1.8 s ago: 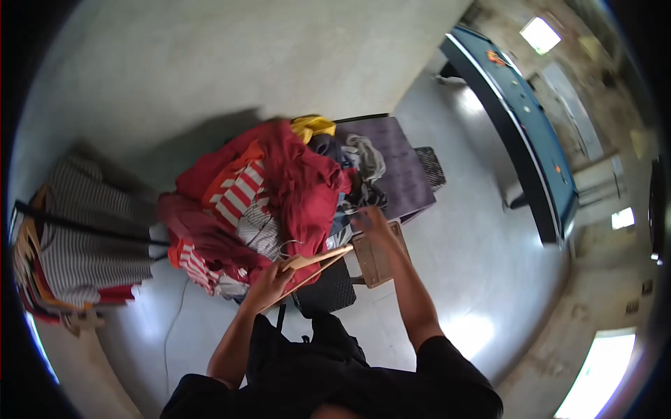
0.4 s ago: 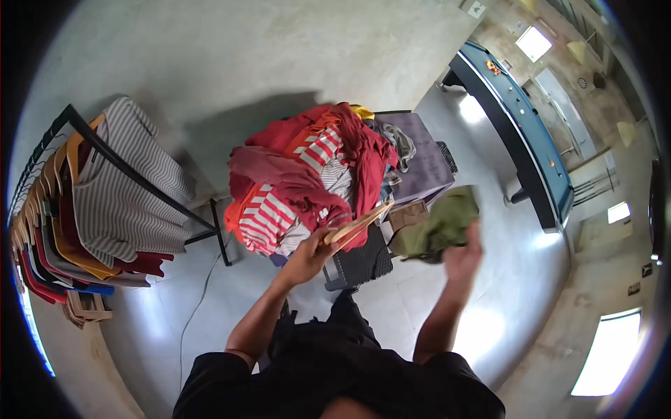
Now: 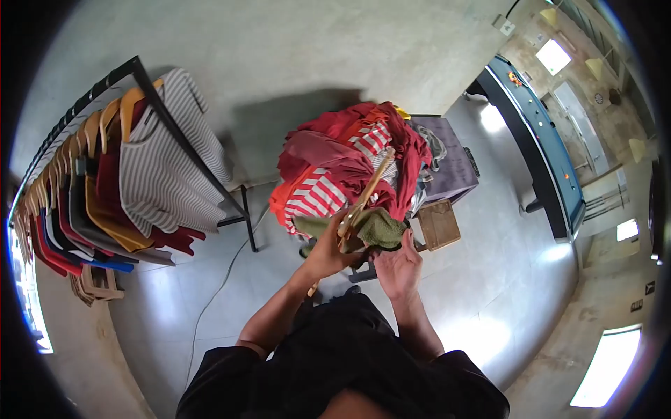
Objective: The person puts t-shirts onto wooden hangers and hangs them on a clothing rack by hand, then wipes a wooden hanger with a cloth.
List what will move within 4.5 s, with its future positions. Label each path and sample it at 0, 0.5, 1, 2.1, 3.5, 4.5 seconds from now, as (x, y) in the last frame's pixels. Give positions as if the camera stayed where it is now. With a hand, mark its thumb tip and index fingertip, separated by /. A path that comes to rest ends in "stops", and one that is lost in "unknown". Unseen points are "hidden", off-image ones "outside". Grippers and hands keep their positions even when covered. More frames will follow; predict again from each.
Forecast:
wooden hanger: (351, 218) (322, 203) (340, 225) (294, 222) (253, 195) (244, 215)
green and dark grey cloth: (372, 229) (422, 216) (404, 203) (322, 243) (275, 232) (291, 223)
left hand: (364, 257)/(353, 211) (332, 223)/(321, 193) (336, 240)/(345, 220) (304, 228)/(307, 217) (260, 204)/(264, 199) (223, 204)/(237, 208)
right hand: (410, 233)/(397, 220) (465, 242)/(466, 215) (400, 183)/(403, 182) (334, 218)/(347, 212) (281, 204)/(294, 202) (315, 206)/(333, 203)

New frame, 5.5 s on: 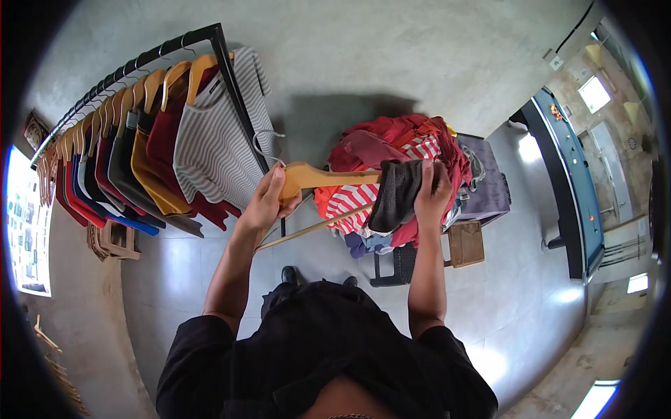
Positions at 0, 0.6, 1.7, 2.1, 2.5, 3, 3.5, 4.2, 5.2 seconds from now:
wooden hanger: (304, 179) (325, 195) (304, 204) (311, 212) (330, 204) (295, 193) (316, 180) (343, 193) (369, 167)
green and dark grey cloth: (396, 195) (337, 228) (344, 227) (377, 225) (403, 186) (460, 189) (379, 182) (446, 173) (428, 169)
left hand: (279, 166)/(294, 183) (321, 191)/(330, 185) (288, 193)/(295, 200) (299, 215)/(295, 209) (311, 201)/(326, 204) (260, 186)/(291, 202) (275, 183)/(308, 174) (302, 191)/(343, 204) (334, 173)/(370, 169)
right hand: (427, 161)/(423, 170) (335, 199)/(352, 192) (374, 218)/(385, 211) (397, 197)/(399, 199) (433, 184)/(423, 171) (457, 176)/(477, 172) (398, 175)/(403, 154) (482, 156)/(469, 144) (426, 174)/(432, 160)

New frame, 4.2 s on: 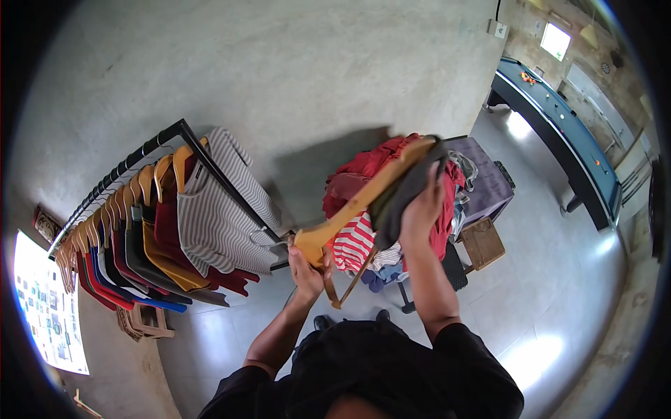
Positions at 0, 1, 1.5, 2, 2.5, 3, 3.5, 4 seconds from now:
wooden hanger: (317, 241) (328, 213) (388, 230) (355, 221) (263, 248) (238, 274) (225, 302) (267, 315)
green and dark grey cloth: (404, 194) (390, 195) (458, 199) (404, 249) (354, 299) (383, 324) (344, 339) (419, 347)
left hand: (280, 249)/(321, 250) (297, 228)/(333, 214) (365, 234)/(389, 226) (327, 235)/(357, 224) (238, 272)/(275, 254) (217, 291)/(257, 278) (206, 318)/(244, 306) (248, 334)/(283, 318)
right hand: (430, 165)/(420, 157) (390, 200)/(391, 185) (468, 182)/(460, 174) (406, 239)/(399, 233) (358, 294)/(355, 286) (345, 321)/(346, 302) (337, 336)/(340, 317) (365, 359)/(367, 342)

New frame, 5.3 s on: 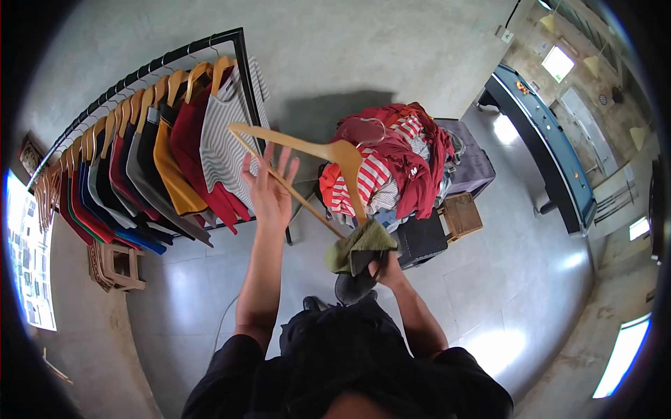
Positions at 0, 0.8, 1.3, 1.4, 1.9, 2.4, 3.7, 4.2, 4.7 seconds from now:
wooden hanger: (342, 158) (366, 159) (349, 124) (346, 124) (403, 138) (381, 138) (367, 127) (375, 135) (385, 126)
green and dark grey cloth: (360, 257) (370, 207) (406, 200) (406, 197) (395, 184) (392, 159) (379, 161) (388, 149) (399, 154)
left hand: (256, 160)/(254, 149) (286, 160)/(286, 150) (277, 133)/(273, 125) (274, 133)/(269, 125) (346, 143)/(341, 132) (316, 132)/(316, 121) (296, 118)/(295, 107) (343, 131)/(342, 114) (377, 189)/(395, 174)
right hand: (366, 263)/(373, 236) (372, 204)/(372, 186) (397, 204)/(395, 184) (400, 202)/(399, 182) (397, 171)/(396, 155) (407, 140)/(389, 129) (394, 155)/(379, 141) (401, 135)/(392, 127) (399, 155)/(392, 139)

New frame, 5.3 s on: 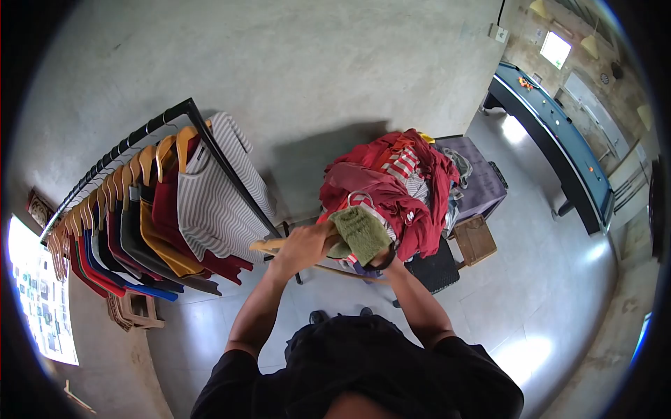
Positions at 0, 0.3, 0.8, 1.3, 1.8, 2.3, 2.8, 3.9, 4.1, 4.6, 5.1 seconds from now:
wooden hanger: (331, 237) (305, 220) (318, 215) (262, 186) (282, 209) (358, 183) (438, 216) (373, 204) (372, 232) (385, 200) (413, 173)
green and dark grey cloth: (362, 235) (378, 256) (400, 222) (338, 284) (361, 243) (397, 275) (417, 250) (389, 233) (422, 229) (468, 238) (464, 182)
left hand: (336, 240)/(330, 232) (300, 223)/(286, 225) (311, 224)/(314, 224) (267, 200)/(276, 198) (288, 220)/(303, 215) (355, 200)/(375, 192) (427, 240)/(432, 232) (373, 222)/(373, 206) (375, 244)/(382, 223) (379, 204)/(378, 196) (409, 174)/(407, 173)
right hand: (347, 237)/(344, 218) (365, 263)/(357, 245) (424, 221)/(416, 205) (326, 271)/(326, 256) (330, 239)/(337, 221) (392, 265)/(402, 249) (421, 244)/(434, 224) (400, 209)/(385, 200) (443, 208)/(424, 193) (480, 201)/(480, 199) (473, 147)/(480, 148)

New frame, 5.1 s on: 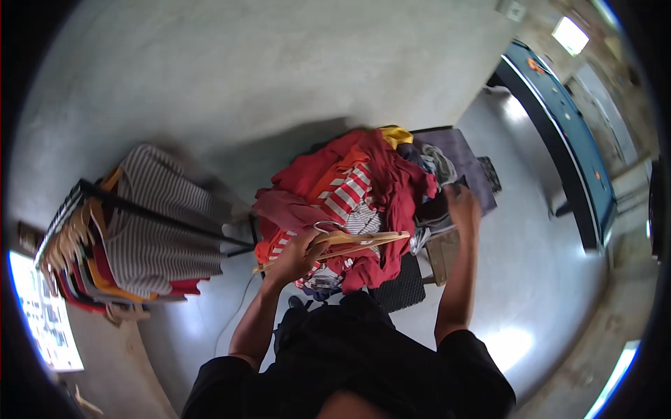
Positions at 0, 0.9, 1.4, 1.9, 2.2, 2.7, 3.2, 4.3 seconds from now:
wooden hanger: (333, 241) (348, 201) (367, 201) (436, 207) (487, 232) (395, 219) (339, 222) (485, 354)
maroon t-shirt with print: (294, 213) (315, 220) (339, 208) (303, 225) (306, 225) (330, 237) (345, 237) (367, 342)
left hand: (325, 245)/(326, 239) (320, 218)/(305, 215) (335, 237)/(329, 213) (245, 206)/(242, 177) (230, 178)/(226, 155) (293, 229)/(275, 208) (303, 239)/(301, 232) (354, 310)/(364, 300)
right hand: (445, 188)/(458, 185) (345, 225)/(351, 218) (355, 218)/(355, 210) (399, 227)/(403, 238) (435, 251)/(438, 266) (384, 233)/(387, 236) (316, 242)/(329, 247) (429, 370)/(440, 367)

